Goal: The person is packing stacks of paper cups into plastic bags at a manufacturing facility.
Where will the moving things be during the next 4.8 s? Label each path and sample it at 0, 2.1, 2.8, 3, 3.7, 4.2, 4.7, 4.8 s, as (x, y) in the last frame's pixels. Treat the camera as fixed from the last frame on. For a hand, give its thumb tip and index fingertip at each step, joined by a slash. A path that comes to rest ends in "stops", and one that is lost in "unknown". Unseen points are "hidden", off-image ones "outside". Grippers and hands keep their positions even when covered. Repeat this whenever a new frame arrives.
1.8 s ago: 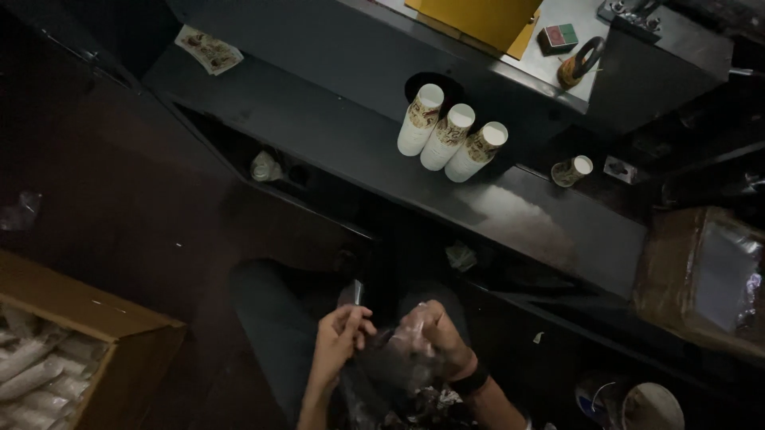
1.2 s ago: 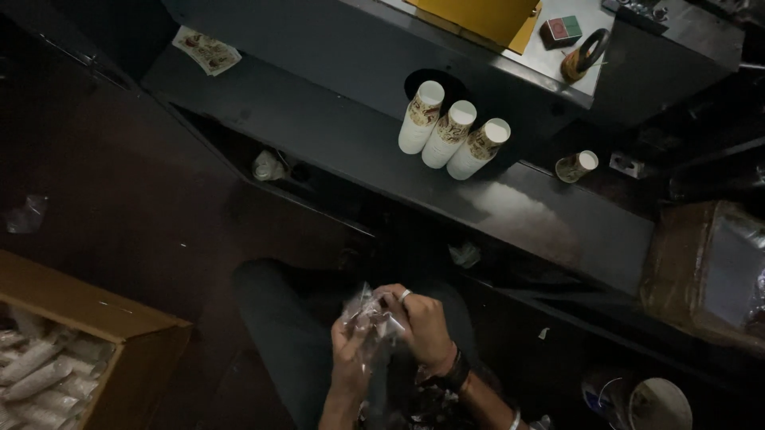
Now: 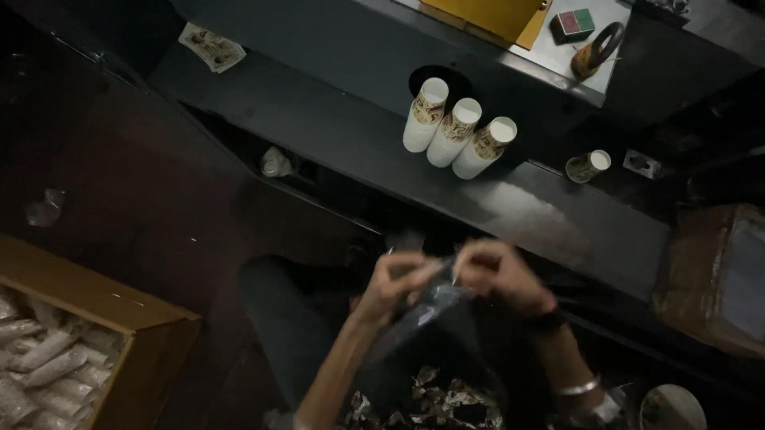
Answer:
clear plastic bag: (428, 301) outside hidden hidden hidden hidden hidden hidden
clear plastic bag: hidden (156, 419) (371, 301) (355, 310) (396, 324) (370, 362) (402, 292) (423, 237)
stack of paper cups: (484, 148) outside hidden hidden hidden hidden hidden hidden
left hand: (426, 277)/(436, 278) (77, 429)/(95, 398) (344, 342)/(345, 311) (326, 323)/(336, 323) (349, 325)/(361, 321) (366, 339)/(368, 349) (391, 288)/(398, 285) (402, 233)/(414, 233)
right hand: (462, 272)/(459, 273) (393, 268)/(394, 264) (388, 281)/(394, 289) (375, 301)/(378, 288) (386, 296)/(378, 297) (369, 347)/(380, 354) (430, 278)/(425, 278) (456, 212)/(451, 212)

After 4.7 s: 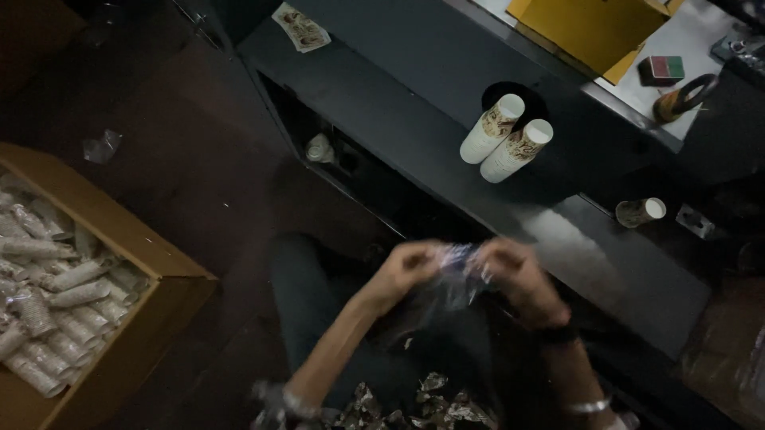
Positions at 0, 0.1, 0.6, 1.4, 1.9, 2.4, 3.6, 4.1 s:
clear plastic bag: (452, 275) (488, 224) (513, 201) (411, 353) (384, 378) (395, 362) (394, 329) (311, 308)
stack of paper cups: (516, 152) (516, 152) (513, 201) (410, 361) (384, 378) (395, 362) (394, 329) (311, 308)
left hand: (442, 268)/(448, 268) (470, 216)/(480, 219) (475, 220)/(480, 226) (411, 330)/(416, 324) (401, 348)/(396, 327) (399, 326)/(410, 311) (409, 339)/(398, 299) (319, 310)/(295, 271)
right hand: (485, 266)/(478, 266) (528, 206)/(522, 205) (512, 212)/(519, 204) (431, 287)/(417, 281) (392, 369)/(378, 335) (416, 333)/(400, 312) (418, 303)/(411, 289) (415, 302)/(410, 283)

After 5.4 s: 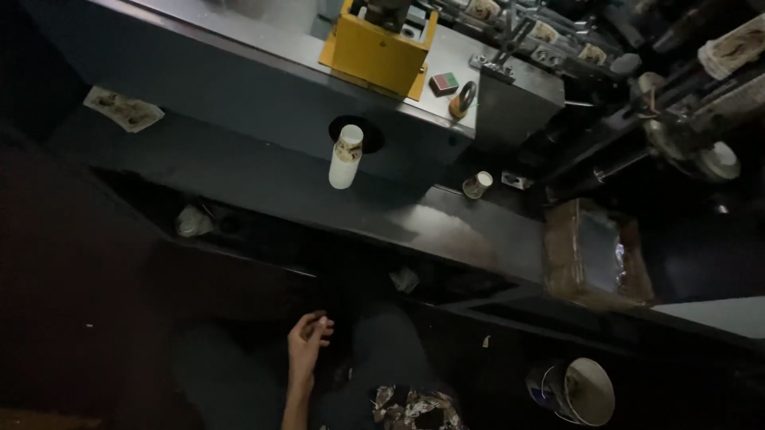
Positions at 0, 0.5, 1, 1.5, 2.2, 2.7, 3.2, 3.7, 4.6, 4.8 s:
tall stack of paper cups: hidden hidden hidden (286, 357) (351, 331) (349, 295) (366, 185) (361, 174) stops
stack of paper cups: hidden hidden hidden hidden hidden hidden (294, 338) (301, 336) (328, 316) (326, 324)
left hand: (324, 315)/(324, 312) (310, 313)/(314, 308) (311, 311)/(316, 303) (227, 297)/(240, 276) (334, 391)/(327, 334) (327, 360)/(321, 312) (288, 347)/(286, 310) (296, 348)/(293, 309) (296, 339)/(317, 325) (293, 339)/(317, 325)

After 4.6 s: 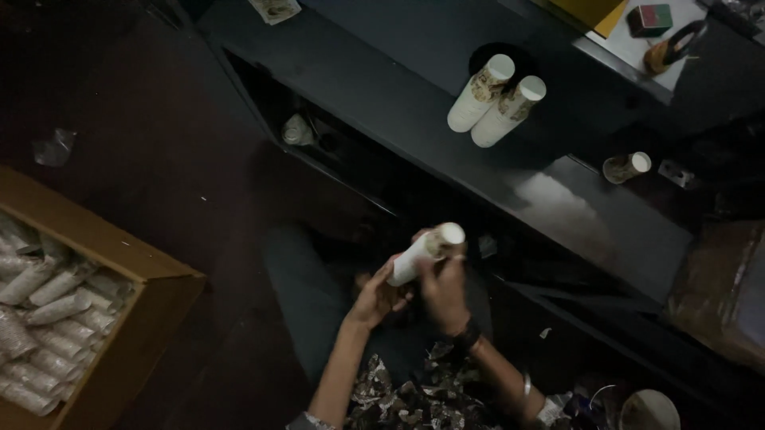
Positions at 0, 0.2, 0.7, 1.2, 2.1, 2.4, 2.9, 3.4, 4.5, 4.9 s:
stack of paper cups: (426, 252) (420, 258) (534, 148) (542, 130) (554, 134) stops
short stack of paper cups: hidden hidden (402, 266) (402, 265) (412, 267) (480, 240) (667, 152) (660, 152) (683, 160) (682, 161)
printed paper cup: (626, 166) (626, 166) (626, 166) (626, 166) (626, 166) (626, 166) (626, 166) (633, 165) (634, 155) (630, 145)
left hand: (388, 262)/(409, 255) (386, 261)/(410, 256) (390, 260)/(409, 252) (389, 260)/(408, 252) (390, 260)/(416, 250) (397, 262)/(426, 252) (413, 261)/(429, 244) stops
right hand: (426, 254)/(443, 229) (405, 278)/(409, 257) (499, 173)/(521, 162) (506, 152)/(541, 133) (408, 275)/(418, 251) (474, 247)/(483, 229) (648, 158)/(691, 150) (632, 156)/(672, 151) (651, 158)/(695, 148) (646, 161)/(694, 148)

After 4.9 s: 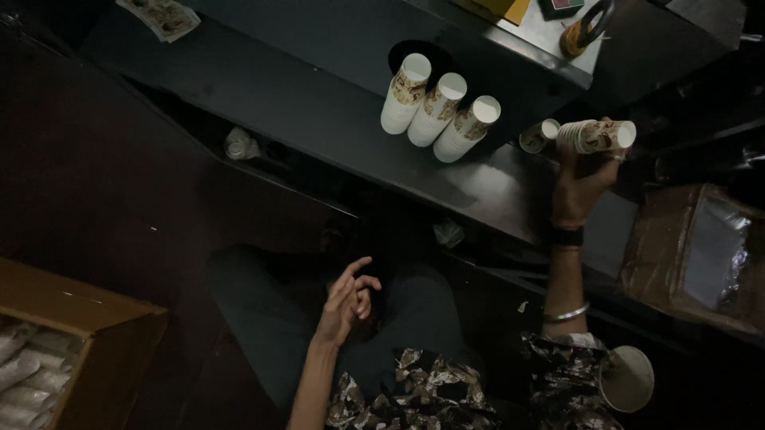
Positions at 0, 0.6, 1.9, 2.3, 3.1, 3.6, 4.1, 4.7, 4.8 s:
short stack of paper cups: (598, 136) (577, 136) (569, 130) (590, 137) (591, 134) (568, 116) (590, 106) (601, 105) (615, 111)
right hand: (565, 140)/(608, 121) (556, 141)/(594, 123) (553, 132)/(605, 115) (565, 136)/(617, 123) (573, 135)/(635, 128) (560, 119)/(588, 95) (571, 116)/(600, 89) (597, 112)/(626, 89) (605, 119)/(634, 96)

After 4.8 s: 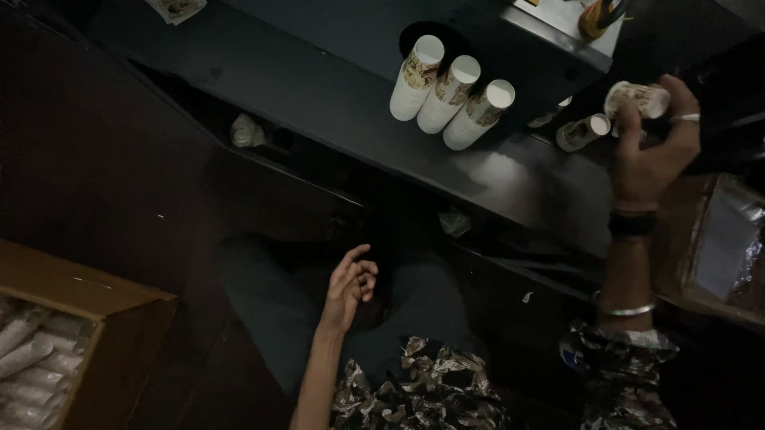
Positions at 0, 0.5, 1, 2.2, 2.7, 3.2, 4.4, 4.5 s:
short stack of paper cups: (636, 102) (593, 119) (609, 96) (594, 100) (597, 94) stops
right hand: (625, 110)/(658, 86) (587, 122)/(622, 97) (597, 101)/(635, 81) (588, 120)/(654, 86) (583, 116)/(647, 87) (570, 138)/(624, 109) (564, 126)/(620, 100) (564, 128)/(617, 103)

